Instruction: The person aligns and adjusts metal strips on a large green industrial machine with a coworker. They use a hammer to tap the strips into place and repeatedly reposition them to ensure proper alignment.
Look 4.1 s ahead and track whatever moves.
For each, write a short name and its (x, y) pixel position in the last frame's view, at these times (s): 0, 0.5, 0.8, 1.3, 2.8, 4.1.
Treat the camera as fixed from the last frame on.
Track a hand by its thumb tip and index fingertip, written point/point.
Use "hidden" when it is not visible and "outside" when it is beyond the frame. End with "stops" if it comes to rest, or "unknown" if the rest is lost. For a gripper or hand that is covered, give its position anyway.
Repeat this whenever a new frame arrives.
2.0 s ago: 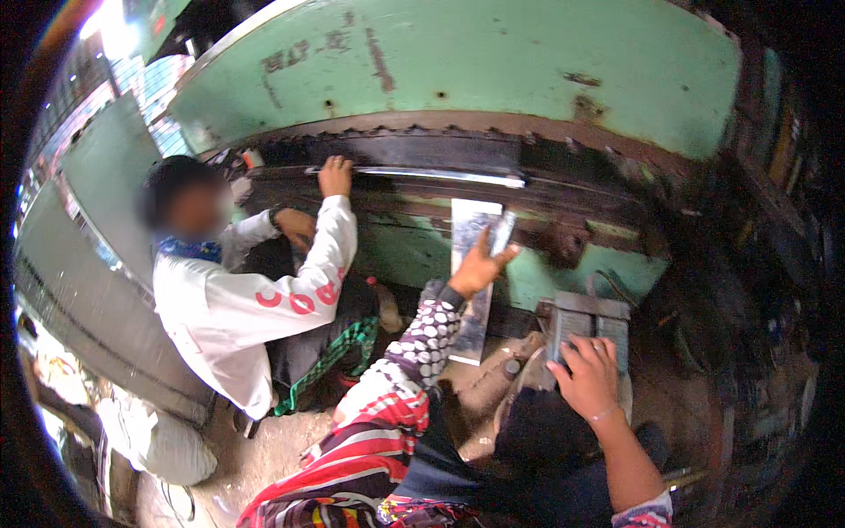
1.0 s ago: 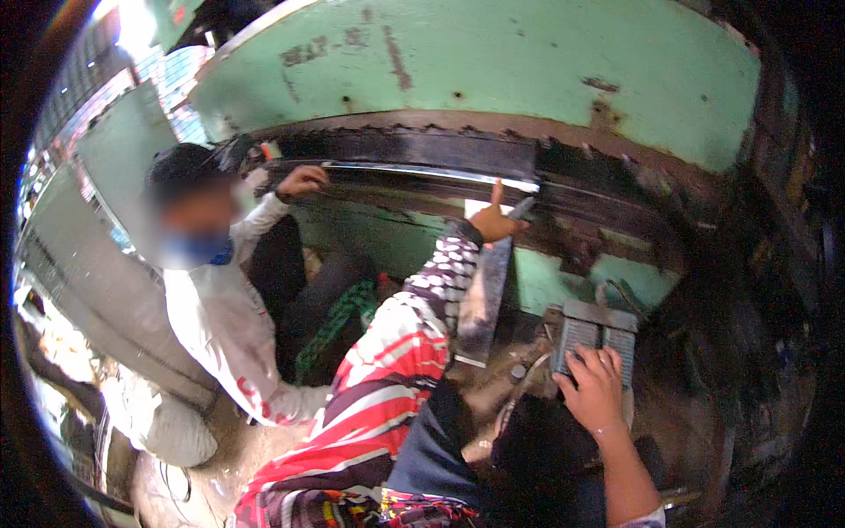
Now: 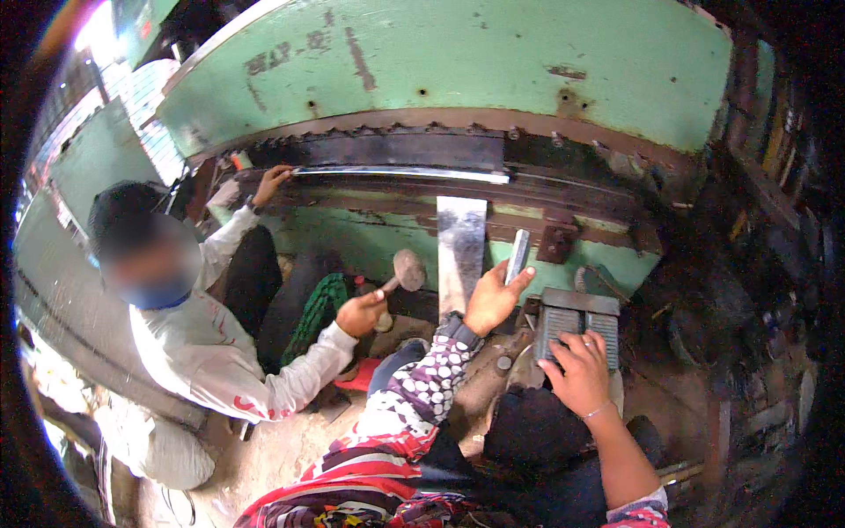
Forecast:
short bent metal channel piece: (518, 256) (527, 266) (527, 267) (529, 268) (537, 273) (496, 245)
left hand: (531, 271)/(519, 272) (538, 284)/(526, 276) (539, 283)/(525, 273) (541, 284)/(527, 278) (547, 290)/(534, 280) (466, 234)/(503, 235)

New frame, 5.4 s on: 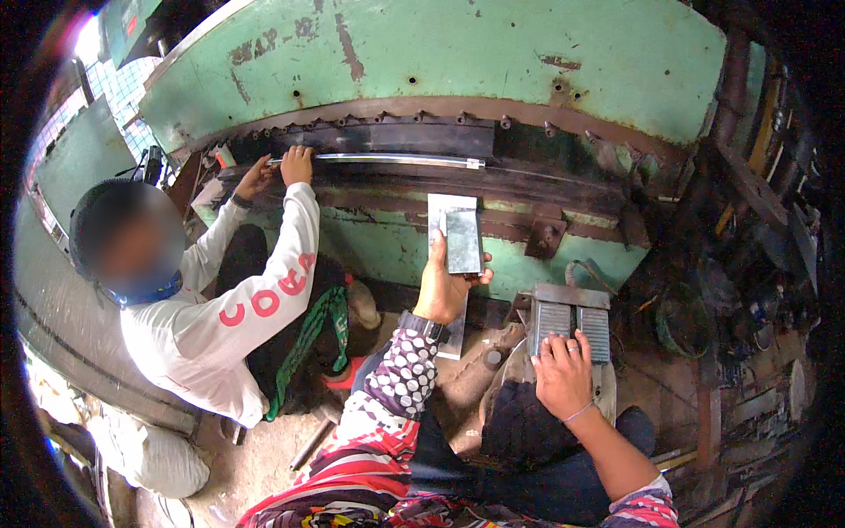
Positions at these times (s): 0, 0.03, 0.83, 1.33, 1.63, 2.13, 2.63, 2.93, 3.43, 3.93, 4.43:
short bent metal channel piece: (462, 242) (462, 241) (459, 235) (500, 228) (503, 238) (562, 262) (545, 245) (522, 236) (495, 228) (517, 235) (501, 236)
long bent metal channel: (383, 158) (383, 158) (383, 158) (383, 158) (383, 158) (406, 252) (455, 272) (475, 282) (479, 284) (481, 286) (479, 292)
left hand: (431, 230)/(471, 231) (430, 231)/(470, 231) (434, 228)/(469, 227) (500, 253)/(484, 213) (492, 266)/(467, 218) (427, 195)/(367, 177) (481, 267)/(441, 229) (496, 280)/(456, 247) (497, 283)/(462, 249) (500, 280)/(459, 240) (492, 274)/(463, 237)
right hand: (537, 362)/(547, 343) (537, 362)/(547, 343) (538, 351)/(548, 336) (496, 255)/(511, 216) (503, 251)/(511, 219) (592, 238)/(550, 232) (578, 231)/(536, 212) (541, 230)/(517, 201) (504, 213)/(485, 200) (522, 200)/(516, 195) (503, 199)/(493, 208)

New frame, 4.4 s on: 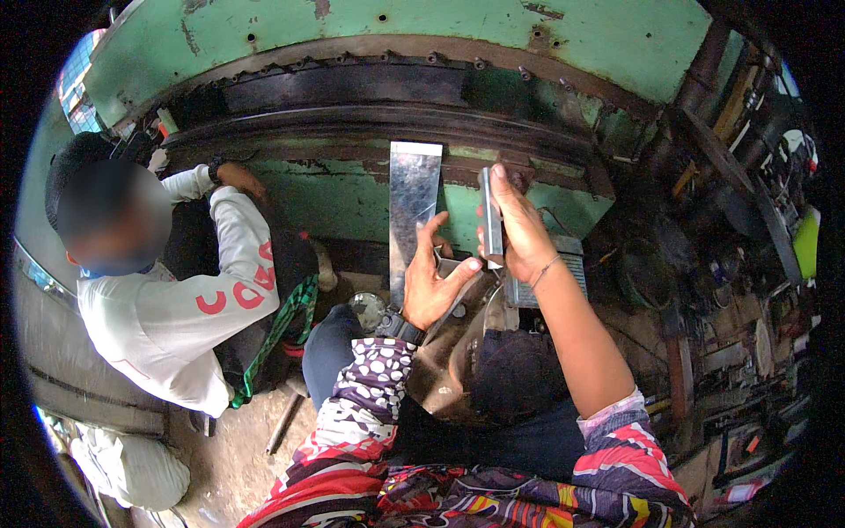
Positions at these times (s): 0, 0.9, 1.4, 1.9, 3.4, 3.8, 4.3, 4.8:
short bent metal channel piece: (491, 218) (460, 222) (495, 210) (491, 213) (485, 210) (481, 209) (484, 215) (590, 248)
long bent metal channel: (453, 275) (461, 268) (462, 270) (465, 275) (467, 278) (462, 278) (457, 286) (595, 217)
left hand: (479, 263)/(441, 216) (471, 251)/(441, 214) (472, 251)/(455, 234) (464, 244)/(447, 226) (459, 241)/(445, 227) (460, 241)/(444, 229) (475, 263)/(465, 248) (540, 50)/(515, 64)
right hand: (499, 174)/(480, 182) (492, 221)/(493, 206) (504, 223)/(501, 232) (493, 233)/(498, 236) (494, 253)/(487, 241) (486, 252)/(484, 232) (490, 234)/(488, 232) (563, 257)/(550, 245)

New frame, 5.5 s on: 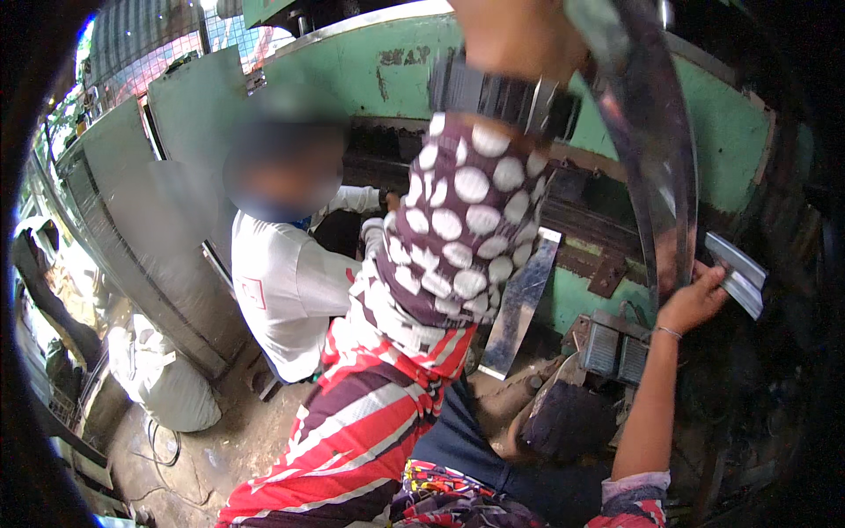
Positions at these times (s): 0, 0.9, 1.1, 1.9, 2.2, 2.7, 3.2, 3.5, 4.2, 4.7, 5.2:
short bent metal channel piece: (735, 273) (546, 224) (523, 245) (574, 271) (561, 267) (548, 263) (555, 267) (561, 264) (566, 261) stops
long bent metal channel: (654, 152) (594, 270) (577, 280) (535, 326) (534, 327) (538, 322) (542, 316) stops
left hand: outside (549, 297)/(530, 271) (574, 289)/(568, 265) (529, 311)/(529, 321) (534, 296)/(533, 295) (536, 286)/(534, 277) (534, 283)/(530, 276) (527, 277)/(535, 273) (535, 270)/(545, 273) stops
right hand: (716, 267)/(704, 264) (583, 217)/(578, 201) (555, 242)/(551, 223) (581, 244)/(579, 240) (566, 243)/(562, 240) (549, 240)/(542, 234) (558, 290)/(562, 275) (562, 291)/(562, 286) (571, 282)/(567, 279) (571, 288)/(567, 281) (570, 289)/(567, 286)

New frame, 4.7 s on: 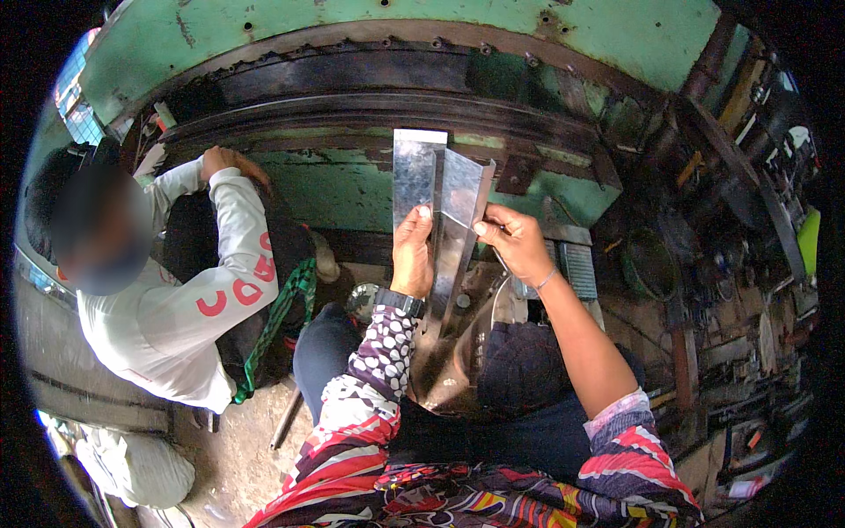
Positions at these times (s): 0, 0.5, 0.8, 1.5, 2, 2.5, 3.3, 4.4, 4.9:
short bent metal channel piece: (465, 189) (466, 187) (468, 182) (465, 183) (466, 184) (472, 180) (477, 173) stops
long bent metal channel: (449, 264) (450, 262) (452, 258) (450, 261) (449, 261) (460, 246) (462, 235) stops
left hand: (425, 207)/(440, 207) (425, 206)/(442, 204) (423, 201)/(442, 199) (423, 204)/(442, 201) (416, 208)/(433, 203) (472, 270)/(437, 226) (456, 265)/(427, 222) (453, 257)/(425, 215) (452, 260)/(428, 221)

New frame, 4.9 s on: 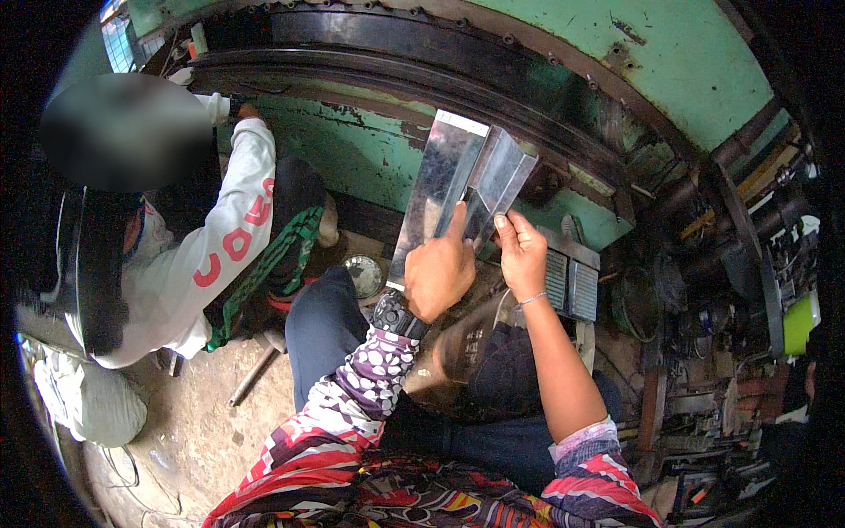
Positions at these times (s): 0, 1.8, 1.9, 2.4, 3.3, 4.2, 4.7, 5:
short bent metal channel piece: (503, 172) (638, 262) (637, 266) (639, 286) (636, 275) (587, 351) (530, 337) (523, 342)
long bent metal channel: (475, 224) (453, 259) (460, 248) (482, 219) stops
left hand: (465, 248)/(452, 206) (480, 166)/(475, 172) (484, 156)/(478, 165) (500, 175)/(477, 138) (423, 200)/(420, 188) (483, 225)/(484, 215) (401, 207)/(398, 195) (410, 199)/(405, 188)
right hand: (497, 218)/(497, 211) (644, 304)/(633, 300) (643, 305)/(632, 300) (640, 325)/(632, 317) (633, 315)/(631, 311) (599, 358)/(604, 351) (537, 355)/(543, 349) (532, 362)/(531, 359)

